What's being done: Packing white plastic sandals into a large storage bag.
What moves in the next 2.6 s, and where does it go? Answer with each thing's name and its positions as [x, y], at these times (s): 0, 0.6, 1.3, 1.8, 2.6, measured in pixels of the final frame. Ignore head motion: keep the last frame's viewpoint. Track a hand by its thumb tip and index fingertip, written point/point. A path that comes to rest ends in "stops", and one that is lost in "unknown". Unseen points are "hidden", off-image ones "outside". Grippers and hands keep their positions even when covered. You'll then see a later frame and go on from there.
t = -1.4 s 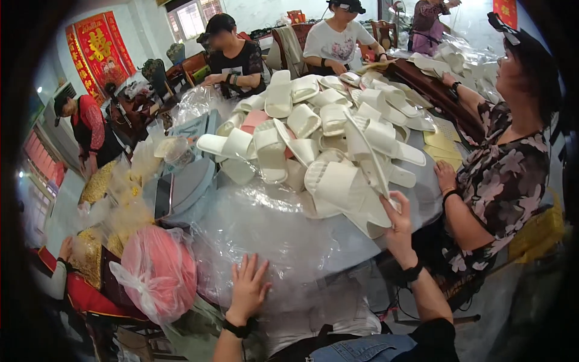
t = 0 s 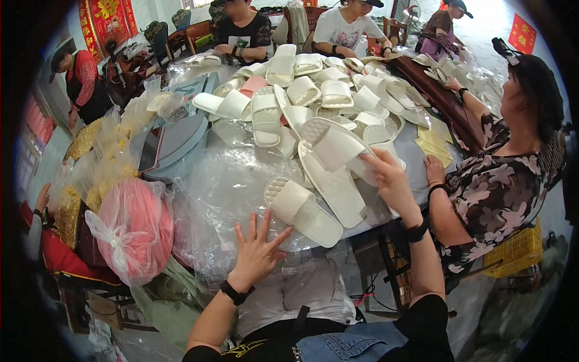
white plastic sandal: [344, 150] [325, 185] [313, 172] [354, 201] [359, 258]
white plastic sandal: [302, 211] [302, 211] [290, 211] [362, 192] [348, 217]
left hand: [283, 254]/[290, 228] [283, 255]/[291, 230] [270, 259]/[275, 234] [255, 266]/[256, 237] [252, 251]/[246, 248]
right hand: [369, 183]/[363, 157] [335, 217]/[329, 203] [311, 206]/[306, 203] [365, 221]/[361, 203] [360, 265]/[353, 249]

